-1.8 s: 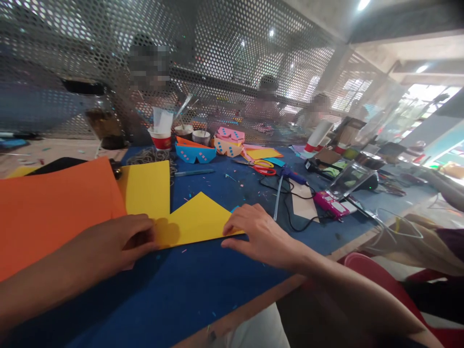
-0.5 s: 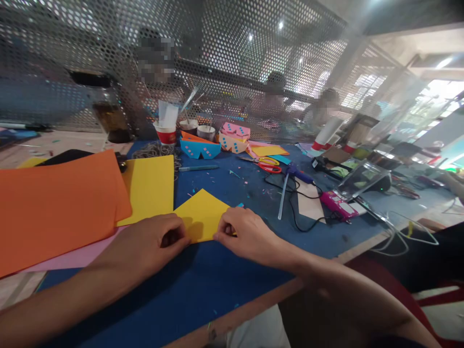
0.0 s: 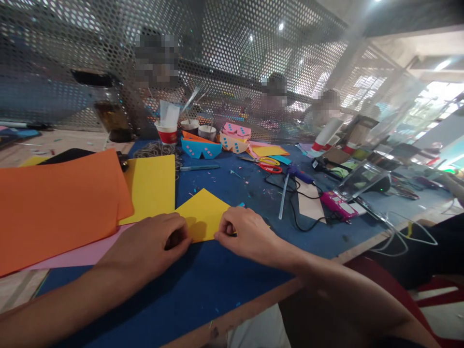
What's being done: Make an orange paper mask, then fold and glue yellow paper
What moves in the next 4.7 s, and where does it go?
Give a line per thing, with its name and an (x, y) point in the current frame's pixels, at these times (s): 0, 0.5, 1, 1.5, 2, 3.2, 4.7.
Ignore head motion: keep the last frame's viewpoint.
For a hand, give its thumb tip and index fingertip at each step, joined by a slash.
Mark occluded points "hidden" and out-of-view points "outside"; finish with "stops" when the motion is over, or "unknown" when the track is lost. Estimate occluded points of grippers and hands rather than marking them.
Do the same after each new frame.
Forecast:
left hand: (187, 236)/(181, 242) (187, 236)/(192, 237) (185, 244)/(204, 244) (193, 252)/(210, 244) (200, 253)/(215, 241) (202, 256)/(218, 241) (219, 255)/(230, 235)
right hand: (222, 233)/(226, 235) (222, 233)/(224, 234) (223, 233)/(224, 235) (228, 232)/(229, 234) (234, 231)/(237, 234) (242, 229)/(247, 231) (238, 232)/(248, 231)

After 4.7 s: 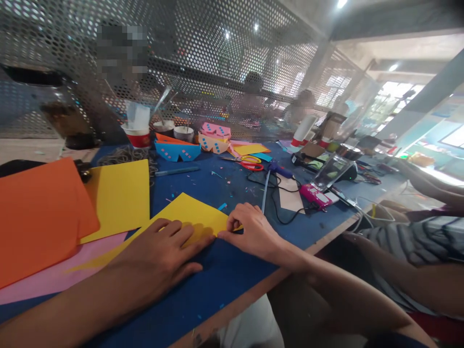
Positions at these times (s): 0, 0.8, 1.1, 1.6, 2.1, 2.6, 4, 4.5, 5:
right hand: (221, 234)/(232, 231) (224, 228)/(234, 229) (225, 230)/(231, 230) (227, 231)/(232, 231) (228, 231)/(232, 230) (232, 228)/(236, 229) (242, 223)/(245, 224) (248, 219)/(243, 221) (226, 228)/(223, 228)

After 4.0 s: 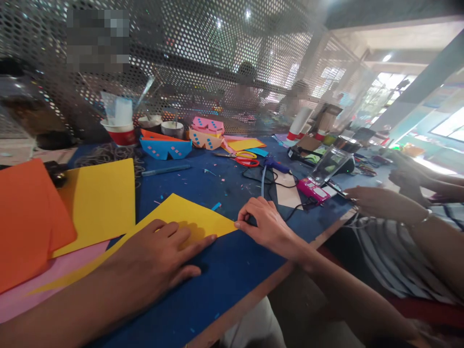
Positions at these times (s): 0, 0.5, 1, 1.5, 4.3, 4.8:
yellow paper triangle: (177, 218) (177, 219) (175, 219) (175, 222) (166, 235) (165, 236)
left hand: (199, 267)/(215, 240) (201, 265)/(215, 240) (202, 265)/(213, 239) (190, 272)/(199, 246) (99, 275)/(68, 298) (101, 274)/(65, 300)
right hand: (238, 223)/(241, 224) (244, 218)/(238, 221) (221, 230)/(217, 230) (223, 232)/(217, 230) (172, 255)/(173, 255) (169, 256)/(173, 254)

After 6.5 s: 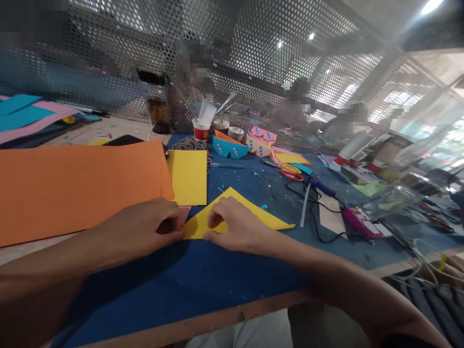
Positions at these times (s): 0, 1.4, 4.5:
left hand: (184, 230)/(170, 233) (172, 231)/(170, 229) (175, 213)/(176, 216)
right hand: (207, 235)/(214, 227) (187, 236)/(209, 226) (203, 207)/(209, 214)

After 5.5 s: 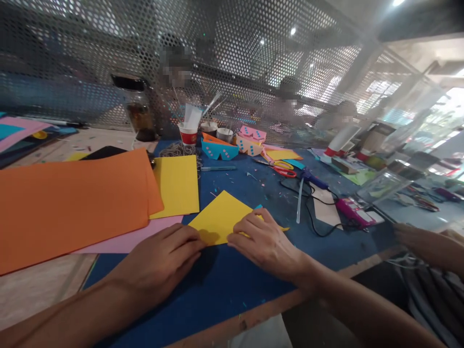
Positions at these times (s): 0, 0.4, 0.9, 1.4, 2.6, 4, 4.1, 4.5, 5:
left hand: (198, 249)/(209, 247) (204, 245)/(202, 247) (202, 248)/(201, 250) (201, 246)/(200, 248) (199, 245)/(191, 247) (180, 257)/(206, 251) (178, 258)/(206, 251) (177, 258)/(215, 246) (203, 268)/(218, 245)
right hand: (233, 243)/(232, 242) (234, 242)/(234, 243) (234, 243)/(237, 245) (235, 248)/(236, 246) (243, 237)/(244, 239) (254, 237)/(256, 237) (256, 236)/(259, 236) (258, 234)/(265, 235) (262, 233)/(267, 234)

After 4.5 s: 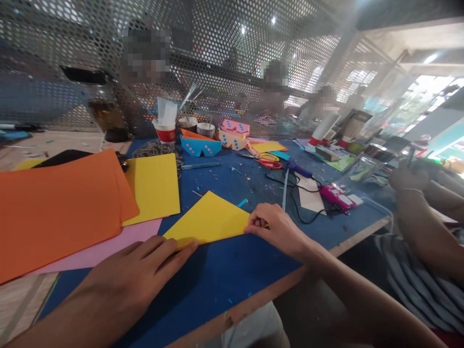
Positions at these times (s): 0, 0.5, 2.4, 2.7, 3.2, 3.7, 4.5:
left hand: (156, 265)/(198, 246) (186, 271)/(202, 245) (193, 274)/(201, 247) unknown
right hand: (244, 229)/(251, 229) (248, 227)/(253, 228) (243, 248)/(234, 238) (259, 240)/(248, 233) (261, 235)/(252, 230) (259, 232)/(254, 231) (256, 230)/(246, 233)

